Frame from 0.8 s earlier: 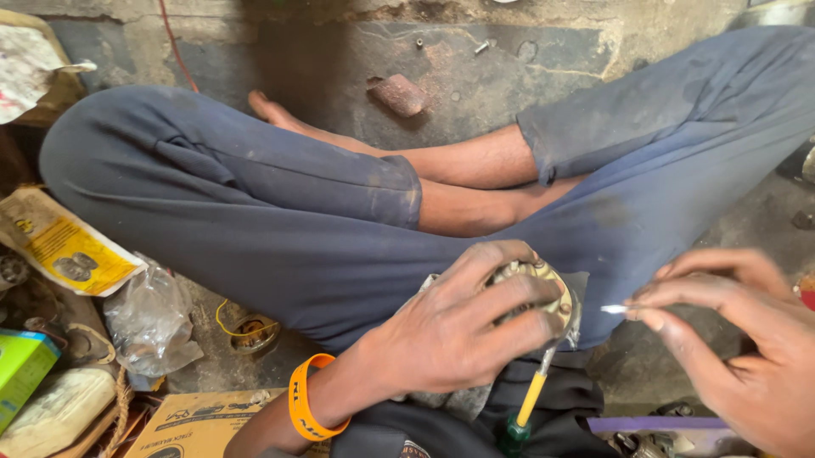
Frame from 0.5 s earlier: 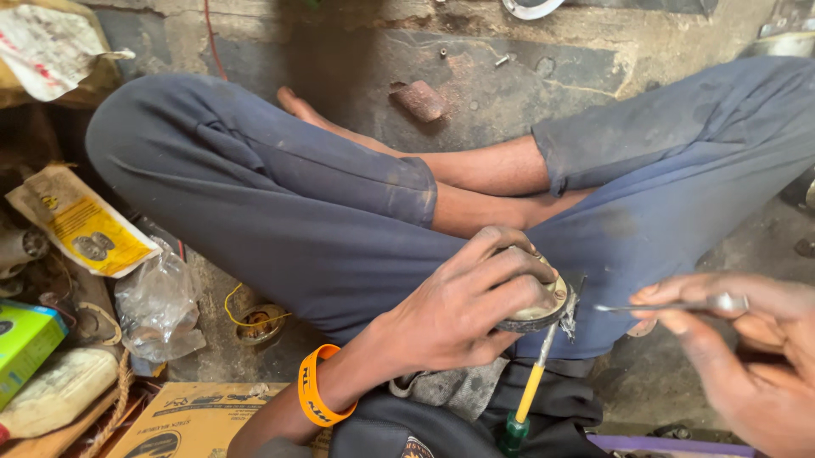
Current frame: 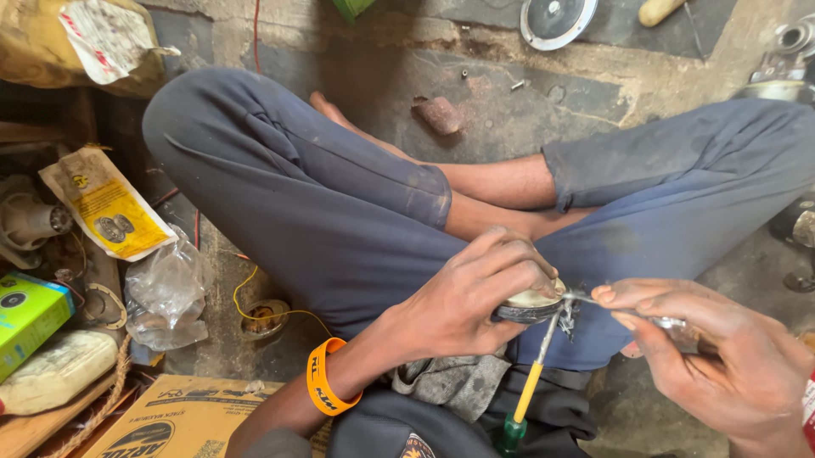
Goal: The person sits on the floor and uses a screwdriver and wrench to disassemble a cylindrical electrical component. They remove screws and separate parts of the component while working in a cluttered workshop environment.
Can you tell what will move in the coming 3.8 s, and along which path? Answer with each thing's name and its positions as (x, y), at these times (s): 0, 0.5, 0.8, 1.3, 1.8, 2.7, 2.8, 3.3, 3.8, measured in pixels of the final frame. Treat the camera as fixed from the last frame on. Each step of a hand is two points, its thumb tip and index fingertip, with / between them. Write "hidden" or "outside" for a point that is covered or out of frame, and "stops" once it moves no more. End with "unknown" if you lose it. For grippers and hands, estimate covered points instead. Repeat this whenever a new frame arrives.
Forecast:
black snail-shaped vehicle horn: (532, 303) (524, 311) (529, 314) (538, 306) (515, 274) (540, 225) (542, 219) (543, 219) (532, 209)
small steel wrench: (624, 309) (595, 305) (594, 306) (589, 294) (568, 237) (591, 177) (591, 174) (587, 179) (573, 164)
green and yellow screwdriver: (527, 391) (527, 391) (527, 391) (527, 391) (527, 391) (608, 324) (622, 324) (609, 303) (609, 282)
left hand: (530, 321)/(549, 290) (530, 324)/(545, 290) (539, 341)/(571, 293) (526, 333)/(583, 286) (511, 291)/(525, 246) (545, 236)/(548, 200) (547, 231)/(549, 197) (545, 226)/(554, 203) (537, 216)/(534, 195)
right hand: (634, 315)/(637, 302) (622, 314)/(625, 300) (639, 309)/(624, 294) (633, 292)/(605, 287) (546, 403)/(529, 373) (618, 352)/(582, 331) (643, 362)/(605, 332) (611, 339)/(576, 326) (609, 323)/(591, 305)

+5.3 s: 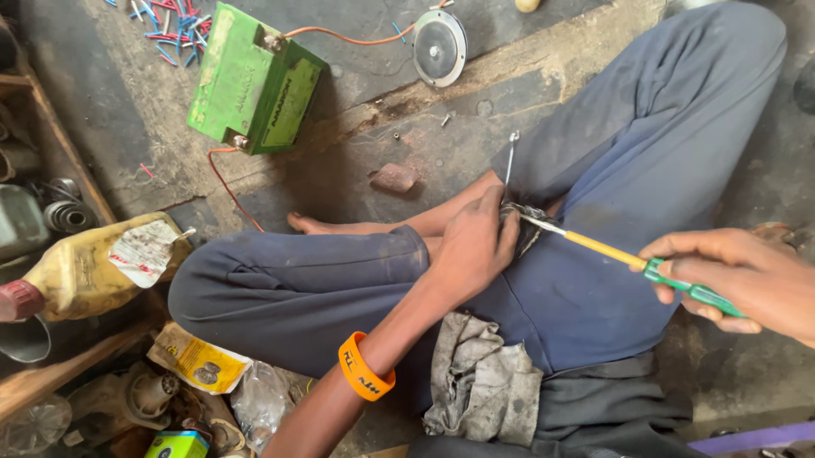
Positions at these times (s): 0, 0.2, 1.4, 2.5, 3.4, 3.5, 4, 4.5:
black snail-shaped vehicle horn: (521, 225) (520, 222) (505, 203) (495, 202) (508, 196) (507, 198) (518, 194) (520, 195)
small steel wrench: (511, 163) (512, 167) (516, 164) (568, 184) (545, 187) (546, 187) (567, 191) (566, 188)
green and yellow screwdriver: (618, 254) (625, 261) (598, 301) (575, 309) stops
left hand: (517, 213)/(505, 194) (516, 234)/(505, 193) (505, 203)/(496, 171) (473, 190)/(491, 173) (474, 193)/(496, 173) (476, 194)/(498, 172) (500, 196)/(494, 168) (504, 201)/(506, 175)
right hand: (656, 267)/(646, 268) (679, 280)/(661, 276) (644, 332)/(632, 299) (560, 203)/(557, 199) (533, 204)/(534, 195) (535, 204)/(533, 194) (551, 205)/(552, 194) (554, 203)/(550, 189)

